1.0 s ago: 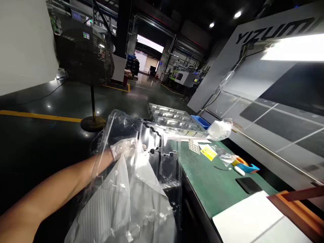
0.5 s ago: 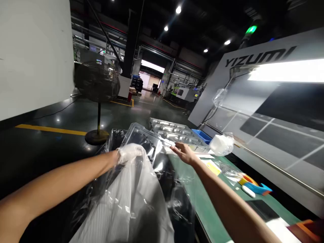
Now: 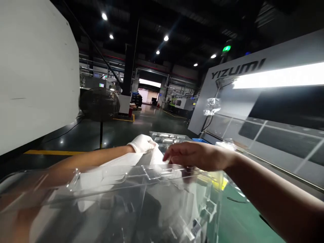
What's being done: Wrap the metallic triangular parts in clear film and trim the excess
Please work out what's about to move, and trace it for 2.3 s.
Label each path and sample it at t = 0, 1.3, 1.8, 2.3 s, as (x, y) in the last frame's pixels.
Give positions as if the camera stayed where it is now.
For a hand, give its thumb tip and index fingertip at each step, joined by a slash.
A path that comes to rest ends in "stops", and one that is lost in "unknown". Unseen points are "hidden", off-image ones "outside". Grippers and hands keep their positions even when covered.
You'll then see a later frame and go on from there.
clear plastic compartment tray: (129, 206) (140, 186) (134, 184) (138, 185)
thin white foam sheet: hidden (124, 181) (132, 180) (138, 180)

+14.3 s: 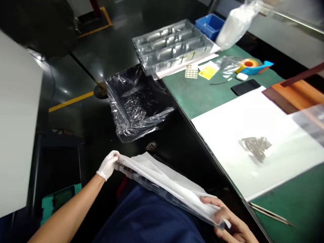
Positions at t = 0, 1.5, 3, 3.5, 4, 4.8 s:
clear plastic compartment tray: (165, 193) (152, 179) (167, 128) (131, 122) (128, 117) (125, 108)
thin white foam sheet: (167, 181) (160, 168) (170, 117) (130, 115) (129, 109) (124, 103)
left hand: (120, 157)/(119, 156) (127, 148)/(125, 147) (83, 91)/(81, 94) unknown

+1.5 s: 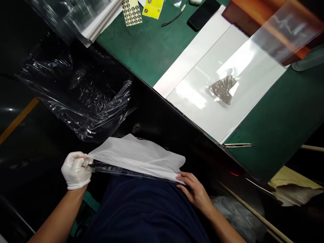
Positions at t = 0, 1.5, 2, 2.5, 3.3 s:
clear plastic compartment tray: (132, 173) (87, 129) (36, 142) (62, 124) (72, 108)
thin white foam sheet: (138, 157) (76, 112) (21, 134) (56, 113) (67, 102)
left hand: (88, 158)/(83, 159) outside unknown

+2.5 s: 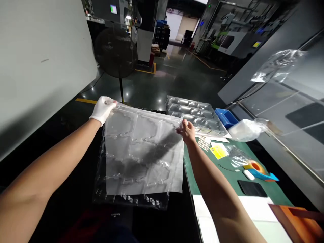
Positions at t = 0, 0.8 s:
clear plastic compartment tray: (138, 159) (136, 140)
thin white foam sheet: (143, 152) (137, 135)
left hand: (116, 105)/(113, 100) (115, 112)/(113, 112)
right hand: (183, 117)/(182, 123) (165, 130)/(164, 131)

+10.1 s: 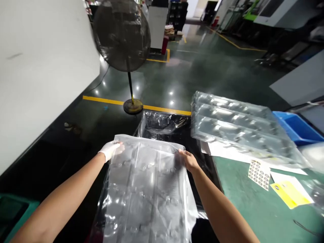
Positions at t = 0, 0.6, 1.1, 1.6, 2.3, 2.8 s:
clear plastic compartment tray: (146, 196) (160, 166) (163, 169) (165, 164) (164, 158) (167, 154)
thin white foam sheet: (148, 191) (162, 165) (164, 168) (165, 163) (164, 156) (167, 153)
left hand: (124, 144)/(121, 143) (149, 124)/(145, 113) (150, 126)/(149, 119) (153, 132)/(151, 125) (153, 158)/(147, 154) (156, 153)/(150, 143)

